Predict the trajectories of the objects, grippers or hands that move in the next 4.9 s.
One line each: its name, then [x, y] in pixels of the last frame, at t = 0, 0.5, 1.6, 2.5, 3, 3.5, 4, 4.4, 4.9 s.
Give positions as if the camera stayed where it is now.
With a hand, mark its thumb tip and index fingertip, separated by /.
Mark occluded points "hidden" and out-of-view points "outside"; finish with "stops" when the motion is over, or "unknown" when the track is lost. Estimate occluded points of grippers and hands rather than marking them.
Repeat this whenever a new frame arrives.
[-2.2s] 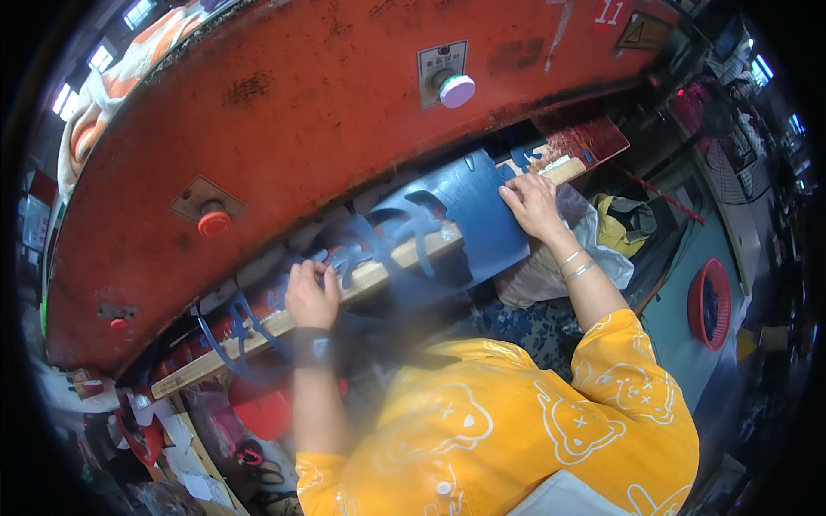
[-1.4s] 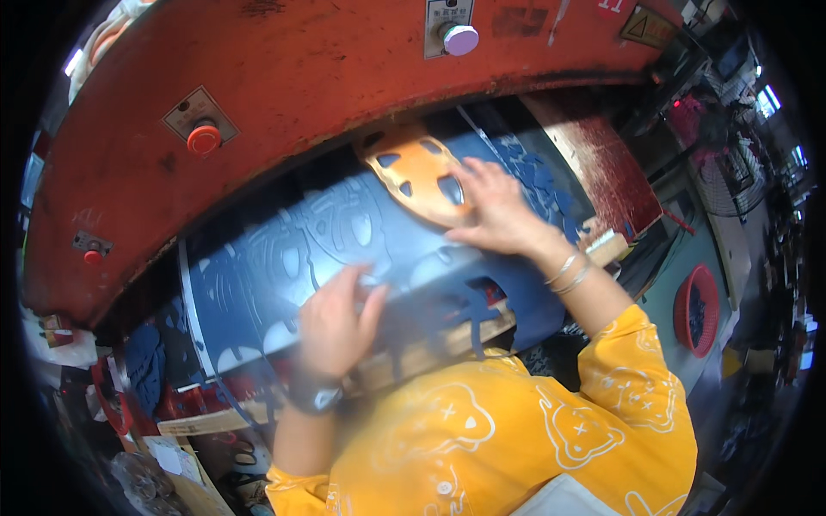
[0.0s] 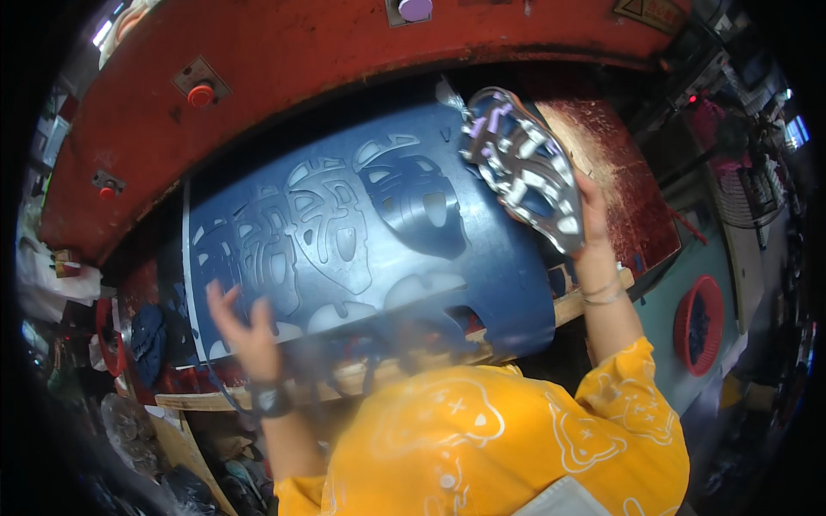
orange shoe-shaped cutting die: [525, 168] [550, 205] [554, 216] stops
large blue material sheet: [368, 232] [367, 241] [380, 277] [374, 256] [349, 264] [362, 261] [344, 256] [344, 256] [344, 271]
bunch of blue cut-out shoe uppers: [413, 200] [413, 200] [379, 196] [223, 145] [286, 254] [303, 253] [280, 215] [289, 214] [233, 266]
left hand: [263, 308]/[218, 285] [198, 339]/[189, 327] [355, 199]/[361, 180] [166, 149]/[167, 138] [339, 330]/[350, 262] [350, 331]/[392, 291] [263, 206]/[274, 183] [256, 206]/[273, 181] [245, 287]/[251, 242]
right hand: [578, 169]/[534, 146] [555, 248]/[565, 209] [421, 266]/[439, 235] [443, 253]/[442, 245] [367, 310]/[363, 270] [431, 325]/[437, 300] [333, 293]/[346, 265] [346, 264]/[350, 249] [399, 277]/[393, 272]

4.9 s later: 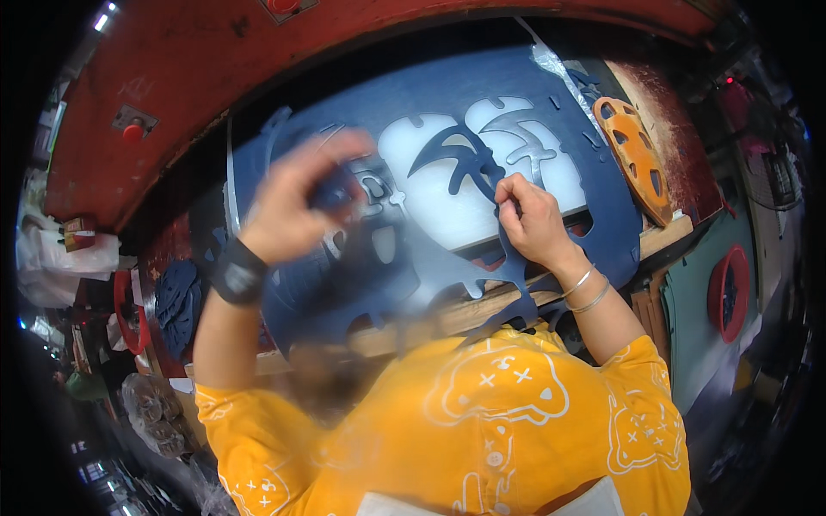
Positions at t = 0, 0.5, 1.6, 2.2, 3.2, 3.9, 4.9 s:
large blue material sheet: [432, 200] [412, 199] [412, 199] [412, 199] [412, 199] [397, 198] [380, 200]
bunch of blue cut-out shoe uppers: [323, 181] [288, 175] [173, 71] [183, 104] [154, 188] [242, 248] [216, 217]
left hand: [342, 204]/[361, 144] [289, 184]/[289, 138] [95, 46]/[117, 14] [85, 107]/[118, 50] [169, 202]/[150, 166] [312, 309]/[336, 275] [199, 205]/[206, 197]
right hand: [507, 201]/[503, 195] [482, 186]/[479, 163] [286, 148]/[272, 113] [302, 194]/[300, 173] [329, 271]/[308, 224] [367, 272]/[369, 268] [287, 266]/[283, 239]

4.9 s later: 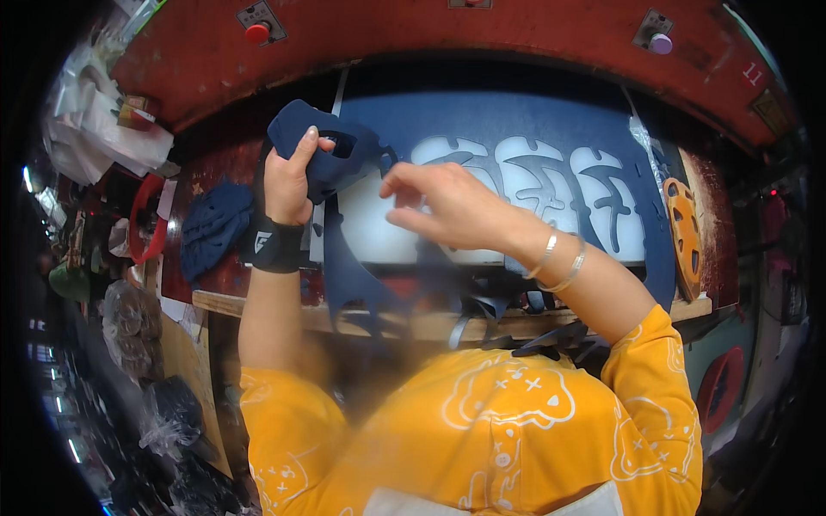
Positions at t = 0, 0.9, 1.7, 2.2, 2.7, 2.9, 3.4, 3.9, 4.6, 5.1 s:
orange shoe-shaped cutting die: [684, 237] [684, 237] [684, 237] [684, 237] [684, 237] [684, 237] [684, 237] [684, 237] [689, 221] [719, 265]
large blue material sheet: [494, 200] [494, 200] [481, 178] [483, 179] [501, 185] [494, 190] [503, 199] [502, 206] [508, 193] [508, 193]
bunch of blue cut-out shoe uppers: [325, 148] [365, 121] [156, 135] [229, 196] stops
left hand: [314, 129]/[319, 126] [359, 108]/[363, 95] [120, 108]/[127, 104] [277, 198]/[248, 175] [347, 179]/[329, 157] [337, 155]/[329, 144] [317, 198]/[318, 180] [445, 254]/[444, 214] [622, 357]/[639, 334] [525, 325]/[534, 301]
right hand: [393, 221]/[395, 195] [354, 160]/[371, 156] [448, 252]/[453, 239] [601, 229]/[603, 214] [671, 219]/[674, 197] [661, 211]/[666, 196] [675, 239]/[674, 229] [658, 242]/[674, 217] [666, 266]/[685, 222] [731, 275]/[711, 244]

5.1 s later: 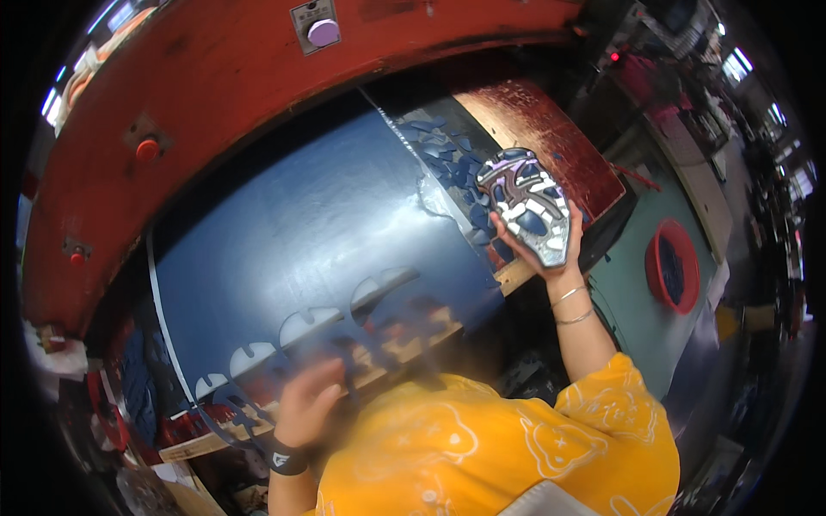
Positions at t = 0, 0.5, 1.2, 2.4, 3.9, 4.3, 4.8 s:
orange shoe-shaped cutting die: [527, 206] [566, 279] [174, 308] [206, 294] [214, 288] stops
large blue material sheet: [316, 258] [316, 258] [316, 258] [316, 258] [316, 258] [316, 258] [299, 273]
red sliding press table with wooden edge: [361, 368] [361, 368] [361, 368] [361, 368] [361, 368] [361, 368] [321, 322]
left hand: [335, 387]/[337, 361] [226, 383]/[225, 360] [210, 366]/[201, 353] [179, 331]/[162, 310] [147, 281]/[165, 265] [146, 354]/[155, 335] [232, 379]/[226, 385]
right hand: [573, 192]/[526, 176] [538, 361]/[539, 265] [205, 348]/[187, 305] [239, 344]/[230, 297] [244, 350]/[223, 302] [289, 298]/[289, 251] [365, 91]/[456, 57]

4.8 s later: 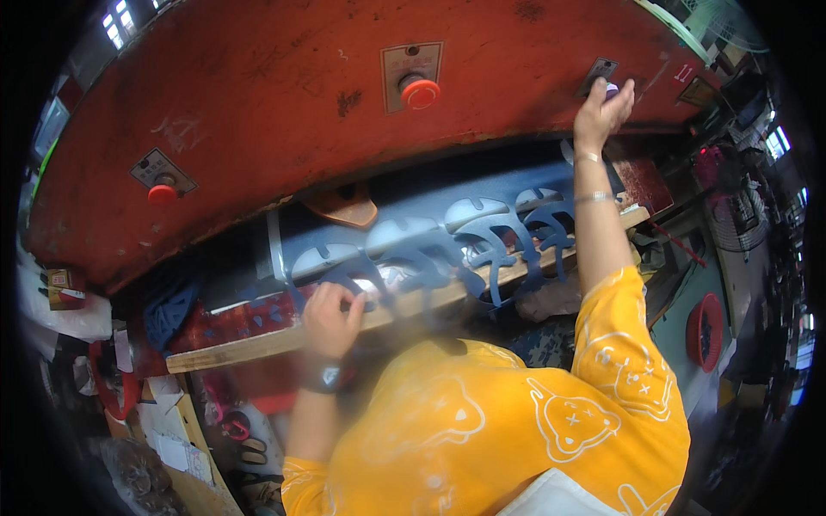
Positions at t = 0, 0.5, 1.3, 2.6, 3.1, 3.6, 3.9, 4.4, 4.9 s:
orange shoe-shaped cutting die: [342, 204] [342, 204] [342, 204] [433, 235] [424, 234] stops
large blue material sheet: [432, 226] [440, 240] [436, 252] [455, 290] [455, 290] [445, 268] [449, 255] [450, 257] [430, 229]
red sliding press table with wooden edge: [413, 297] [407, 287] [406, 326] [436, 418] [437, 386] [433, 321] [435, 290] [440, 293] [429, 299]
left hand: [360, 295]/[348, 302] [354, 275]/[340, 288] [365, 320]/[356, 328] [411, 358]/[355, 323] [395, 344]/[383, 327] [424, 309]/[414, 312] [416, 276]/[402, 285] [415, 284]/[403, 293] [399, 244]/[392, 242]
right hand: [588, 78]/[625, 78] [512, 258]/[515, 229] [527, 314]/[520, 270] [451, 329]/[437, 292] [502, 229]/[520, 182] [594, 106]/[629, 105] [518, 272]/[513, 242] [513, 297]/[507, 261] [448, 211]/[442, 171]

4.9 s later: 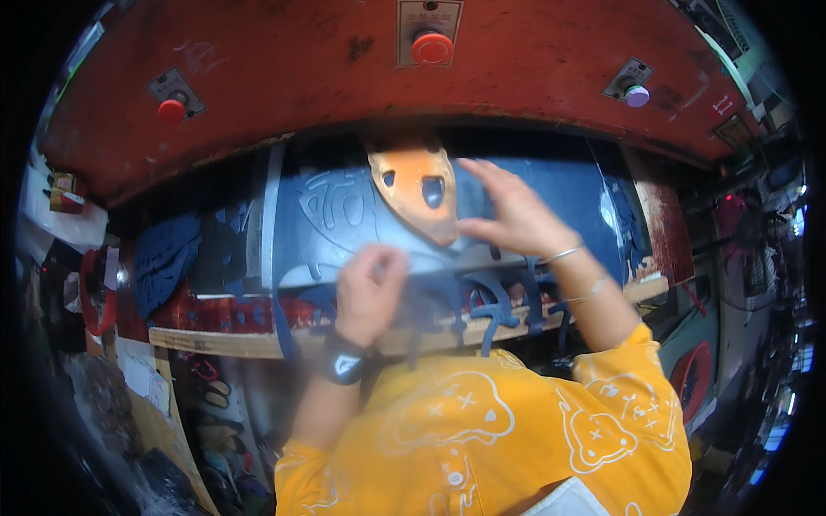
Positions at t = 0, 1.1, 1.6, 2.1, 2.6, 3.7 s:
orange shoe-shaped cutting die: [416, 187] [480, 167] [494, 181] hidden hidden [482, 139]
large blue material sheet: [445, 239] [445, 239] [445, 239] [453, 262] [461, 263] [441, 189]
red sliding press table with wooden edge: [413, 329] [413, 329] [427, 330] [451, 313] [463, 312] [443, 311]
left hand: [396, 263]/[389, 251] [422, 236]/[382, 195] [451, 314]/[447, 312] [452, 289]/[437, 289] [445, 281]/[429, 281] [505, 219]/[451, 159]
right hand: [462, 233]/[469, 176] [485, 223]/[477, 182] [609, 134]/[648, 120] [639, 227]/[669, 211] [532, 306]/[540, 284] [485, 207]/[489, 152]

